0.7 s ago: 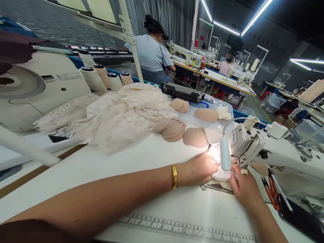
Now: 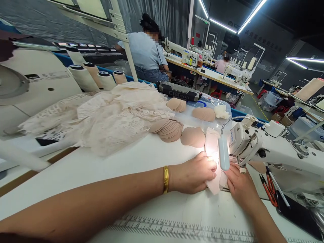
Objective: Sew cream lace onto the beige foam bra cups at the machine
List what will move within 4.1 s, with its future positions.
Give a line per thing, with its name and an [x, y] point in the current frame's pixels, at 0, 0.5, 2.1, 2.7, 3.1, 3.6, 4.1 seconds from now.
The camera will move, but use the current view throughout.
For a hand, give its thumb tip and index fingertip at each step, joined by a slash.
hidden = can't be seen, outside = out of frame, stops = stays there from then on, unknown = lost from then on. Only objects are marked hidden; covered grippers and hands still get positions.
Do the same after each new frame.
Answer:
beige foam cup with cream lace: [215, 173] [214, 174] [217, 169] [217, 170] [215, 167] [213, 153] hidden
left hand: [204, 181]/[206, 181] [204, 177]/[205, 182] [209, 168]/[212, 174] [210, 171]/[209, 175] [210, 176]/[206, 180] [213, 165]/[213, 170] unknown
right hand: [232, 176]/[224, 175] [231, 177]/[222, 175] [233, 170]/[228, 166] [230, 175]/[224, 174] [228, 180]/[221, 182] [227, 173]/[221, 174] [226, 172]/[220, 170]

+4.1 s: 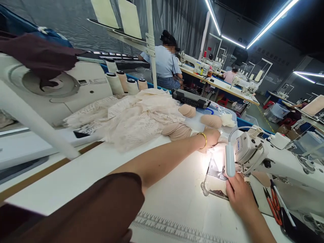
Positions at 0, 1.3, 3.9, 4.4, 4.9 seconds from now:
black thread snips: [253, 194] [253, 194] [253, 194] [211, 211] [205, 200]
cream lace piece: hidden hidden hidden [182, 200] [187, 191]
cream lace piece: hidden hidden hidden [169, 211] [174, 207]

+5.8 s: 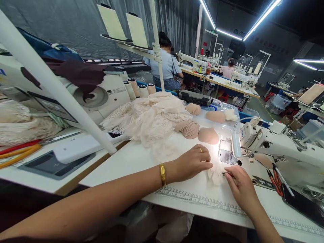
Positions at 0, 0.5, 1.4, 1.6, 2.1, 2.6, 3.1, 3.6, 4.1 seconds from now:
cream lace piece: [215, 173] [212, 168] [203, 179] [204, 177] [203, 173] [205, 173] [203, 181] [213, 159] [222, 160]
beige foam cup: hidden hidden hidden [207, 135] [209, 135] [201, 143] [201, 183] [214, 161] [224, 161]
left hand: [206, 164]/[208, 172] [206, 173]/[209, 178] [211, 166]/[209, 164] [210, 161]/[207, 162] [208, 139]/[209, 137] [200, 138]/[199, 138] [209, 177]/[216, 165] [210, 170]/[208, 170] [217, 166]/[213, 172]
right hand: [227, 174]/[223, 172] [218, 165]/[220, 169] [217, 170]/[213, 173] [213, 169]/[214, 162] [215, 166]/[218, 170] [218, 161]/[217, 167] [215, 172]/[213, 174] [222, 169]/[214, 167] [233, 171]/[223, 170]

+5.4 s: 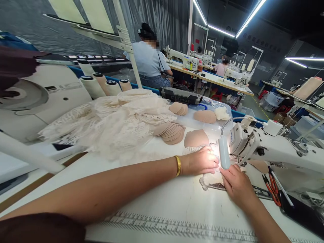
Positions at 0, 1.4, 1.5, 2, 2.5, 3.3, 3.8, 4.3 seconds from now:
cream lace piece: [208, 159] [200, 177] [194, 177] [191, 210] [199, 205] [203, 202] [203, 200] [217, 228]
beige foam cup: [212, 163] [198, 185] [195, 187] [182, 223] [193, 217] [198, 211] [199, 210] [211, 215]
right hand: [225, 175]/[220, 174] [212, 182]/[218, 171] [213, 186]/[219, 172] [203, 221]/[214, 194] [211, 204]/[222, 181] [209, 201]/[221, 179] [210, 200]/[223, 177] [215, 198]/[216, 186]

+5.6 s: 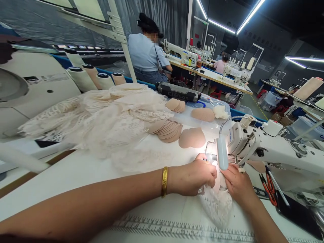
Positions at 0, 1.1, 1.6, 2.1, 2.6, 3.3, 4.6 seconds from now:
cream lace piece: [217, 201] [213, 189] [213, 180] [212, 181] [214, 174] [214, 168] [213, 163]
beige foam cup: [216, 181] [212, 170] [212, 166] [212, 168] [214, 171] [214, 168] [213, 163]
left hand: [198, 185]/[206, 192] [198, 174]/[202, 177] [199, 166]/[205, 171] [204, 170]/[207, 170] [203, 186]/[207, 178] [202, 164]/[209, 172] [206, 168]/[209, 173]
right hand: [228, 174]/[219, 175] [230, 176]/[220, 178] [233, 169]/[227, 163] [230, 176]/[224, 170] [231, 175]/[224, 176] [225, 173]/[220, 169] [230, 169]/[228, 169]

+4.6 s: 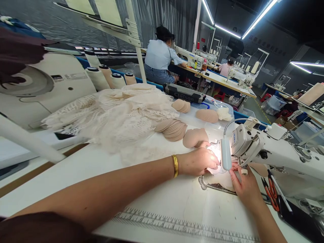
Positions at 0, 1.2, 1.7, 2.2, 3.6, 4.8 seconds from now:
cream lace piece: [216, 163] [214, 164] [215, 155] stops
beige foam cup: [216, 163] [214, 164] [215, 155] stops
cream lace piece: [142, 153] [142, 153] [142, 153] [142, 153] [178, 198] [192, 179]
beige foam cup: hidden hidden hidden [172, 134] [173, 133] [188, 170]
left hand: [208, 168]/[211, 173] [212, 179]/[206, 181] [216, 171]/[211, 171] [178, 182]/[179, 182] [168, 127]/[172, 125] [185, 172]/[180, 173]
right hand: [232, 171]/[230, 171] [225, 182]/[220, 184] [227, 174]/[221, 170] [228, 179]/[223, 174] [195, 166]/[193, 176] [203, 181]/[198, 179]

